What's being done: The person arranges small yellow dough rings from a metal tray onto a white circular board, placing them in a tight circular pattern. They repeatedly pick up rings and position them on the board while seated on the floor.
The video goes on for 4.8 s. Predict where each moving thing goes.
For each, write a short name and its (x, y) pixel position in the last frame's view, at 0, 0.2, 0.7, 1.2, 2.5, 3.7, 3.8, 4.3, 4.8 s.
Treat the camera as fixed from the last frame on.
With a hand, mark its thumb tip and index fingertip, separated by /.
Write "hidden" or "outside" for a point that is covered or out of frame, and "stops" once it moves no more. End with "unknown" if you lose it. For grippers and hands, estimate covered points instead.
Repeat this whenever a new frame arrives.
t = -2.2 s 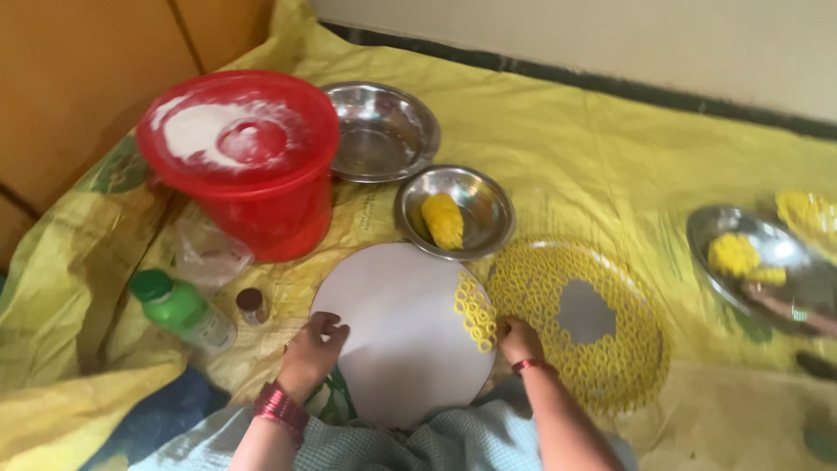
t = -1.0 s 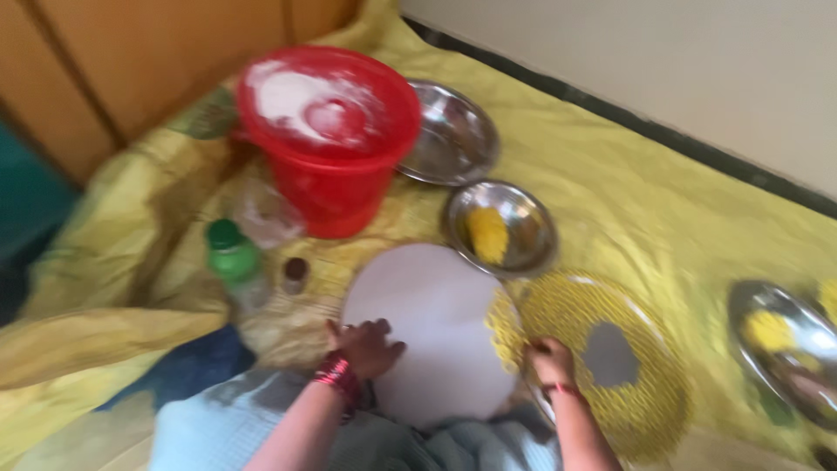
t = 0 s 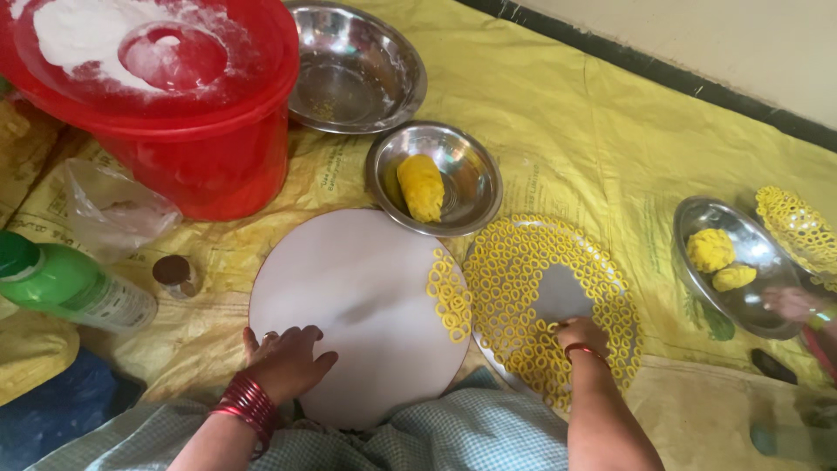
small yellow dough ring: hidden hidden hidden hidden (559, 320) (540, 319) hidden hidden hidden
small yellow dough ring: hidden hidden hidden hidden hidden hidden hidden (460, 305) (543, 314)
right hand: (554, 325)/(562, 324) (563, 330)/(561, 322) (562, 343)/(553, 324) (503, 325)/(504, 320) (556, 316)/(557, 315) (541, 325)/(539, 311) (533, 318)/(532, 307) (462, 310)/(460, 296) (541, 309)/(545, 306)

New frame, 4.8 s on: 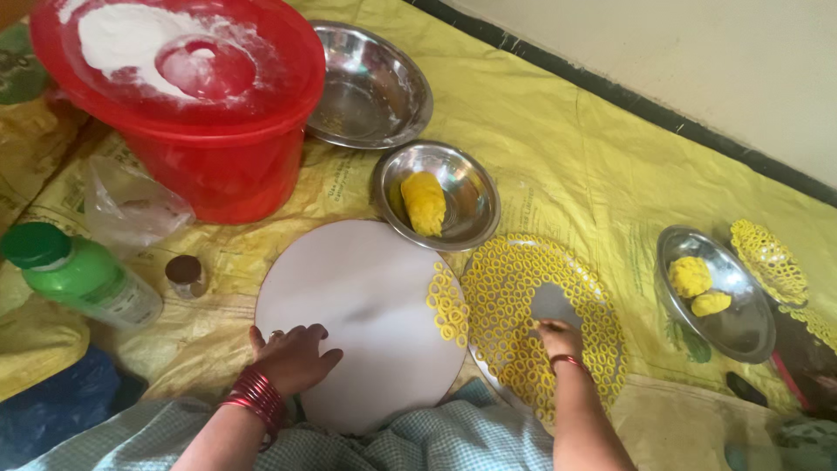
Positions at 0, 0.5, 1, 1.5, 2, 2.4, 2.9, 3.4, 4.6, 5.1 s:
small yellow dough ring: hidden hidden hidden hidden hidden hidden (474, 329) (548, 339) stops
left hand: (339, 353)/(320, 336) (338, 349)/(318, 331) (337, 352)/(318, 334) (338, 353)/(319, 335) (336, 353)/(318, 336) (342, 350)/(322, 333) (328, 369)/(309, 335) (325, 401)/(309, 314) (354, 341)/(323, 300) (354, 340)/(323, 299)
right hand: (534, 320)/(538, 318) (542, 325)/(543, 323) (545, 345)/(535, 335) (547, 347)/(539, 338) (541, 347)/(536, 334) (474, 334)/(482, 336) (474, 327)/(478, 332) (545, 338)/(553, 342) (463, 309)/(463, 305) (447, 314)/(449, 309)

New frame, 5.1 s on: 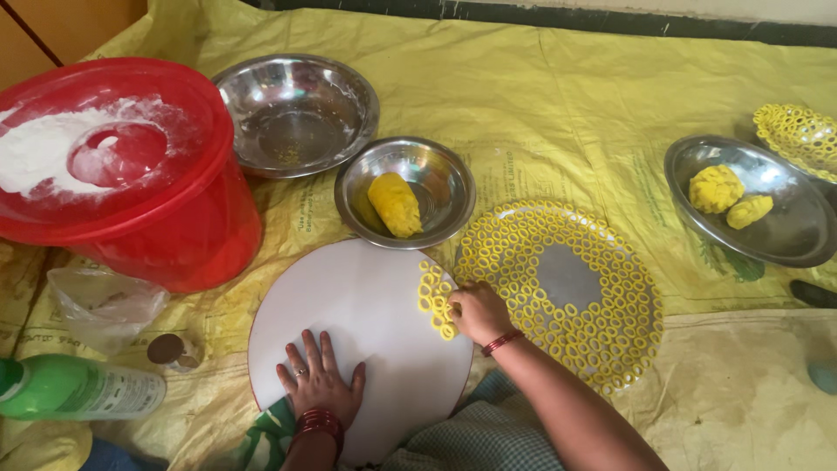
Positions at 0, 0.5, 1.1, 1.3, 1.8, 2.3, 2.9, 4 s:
small yellow dough ring: (452, 309) (451, 310) (522, 276) (561, 281) (556, 296) stops
small yellow dough ring: hidden hidden hidden hidden hidden hidden (461, 317) (566, 292)
right hand: (451, 310)/(453, 305) (455, 308)/(450, 302) (527, 274)/(523, 268) (562, 279)/(562, 274) (565, 291)/(561, 290) (523, 289)/(518, 283) (464, 323)/(469, 314) (586, 300)/(579, 289)

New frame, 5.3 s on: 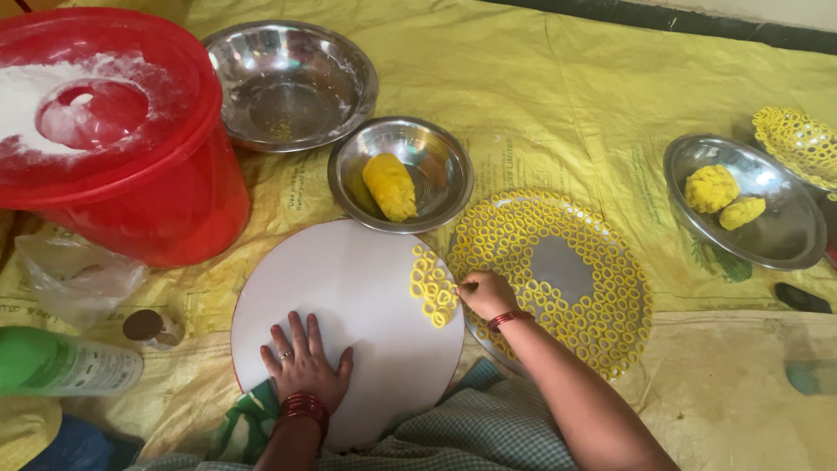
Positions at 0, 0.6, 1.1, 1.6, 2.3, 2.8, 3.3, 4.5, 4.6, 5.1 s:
small yellow dough ring: (455, 288) (576, 287) (572, 296) stops
small yellow dough ring: hidden hidden hidden hidden (442, 307) (583, 285) stops
small yellow dough ring: hidden hidden hidden hidden hidden hidden hidden hidden (454, 290) (474, 270)
right hand: (457, 290)/(464, 291) (581, 286)/(586, 290) (584, 305)/(582, 298) (465, 304)/(466, 298) (443, 312)/(446, 308) (586, 287)/(593, 286) (597, 294)/(592, 286) (479, 291)/(477, 287) (456, 293)/(463, 291) (480, 272)/(486, 274)

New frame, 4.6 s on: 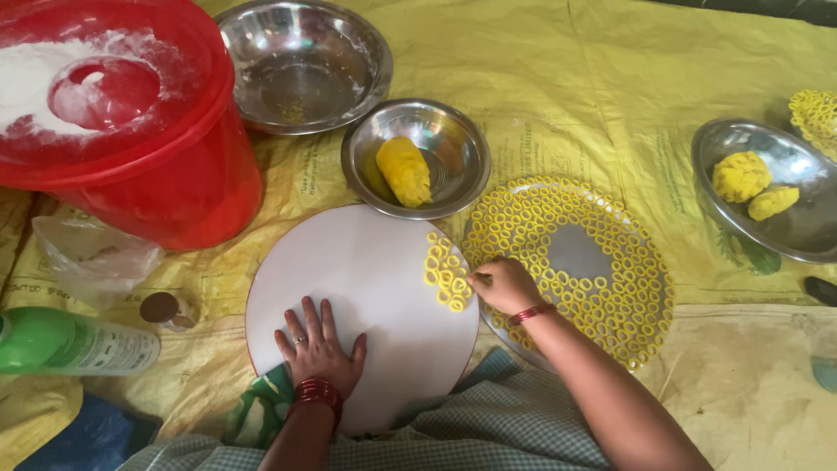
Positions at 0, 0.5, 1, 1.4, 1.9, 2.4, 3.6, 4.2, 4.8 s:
small yellow dough ring: (468, 279) (489, 258) (556, 265) (554, 266) (556, 266) (557, 268) hidden hidden hidden
right hand: (470, 281)/(477, 280) (495, 260)/(501, 262) (566, 265)/(573, 264) (571, 282)/(557, 267) (568, 278)/(558, 267) (477, 281)/(482, 276) (556, 252)/(565, 253) (563, 270)/(552, 253) (566, 274)/(558, 256)

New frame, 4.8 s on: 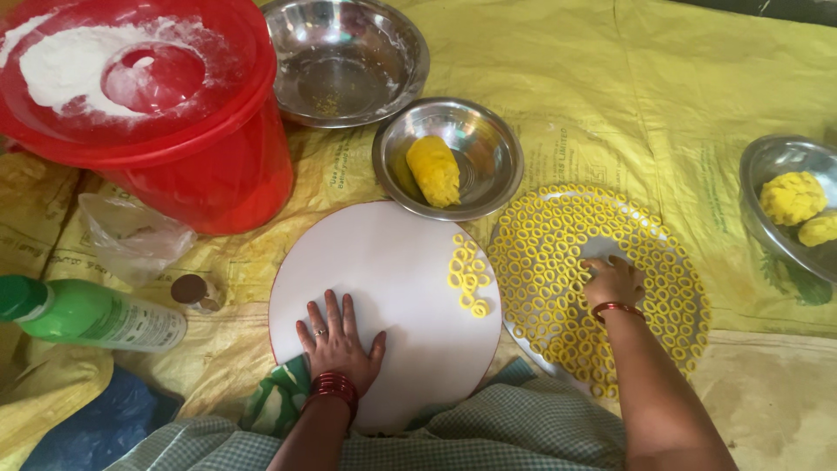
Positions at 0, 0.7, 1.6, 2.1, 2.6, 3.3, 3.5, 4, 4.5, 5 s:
small yellow dough ring: (480, 307) (478, 308) (587, 253) (585, 264) (592, 260) hidden hidden hidden hidden hidden
small yellow dough ring: hidden hidden (483, 307) (483, 307) (483, 307) (483, 307) (482, 307) (520, 275) (608, 275) (598, 279)
right hand: (594, 285)/(586, 266) (479, 313)/(485, 306) (595, 252)/(598, 253) (599, 272)/(583, 260) (605, 281)/(606, 264) (544, 261)/(545, 257) (486, 305)/(491, 299) (525, 275)/(532, 278) (612, 275)/(620, 280) (619, 287)/(609, 281)

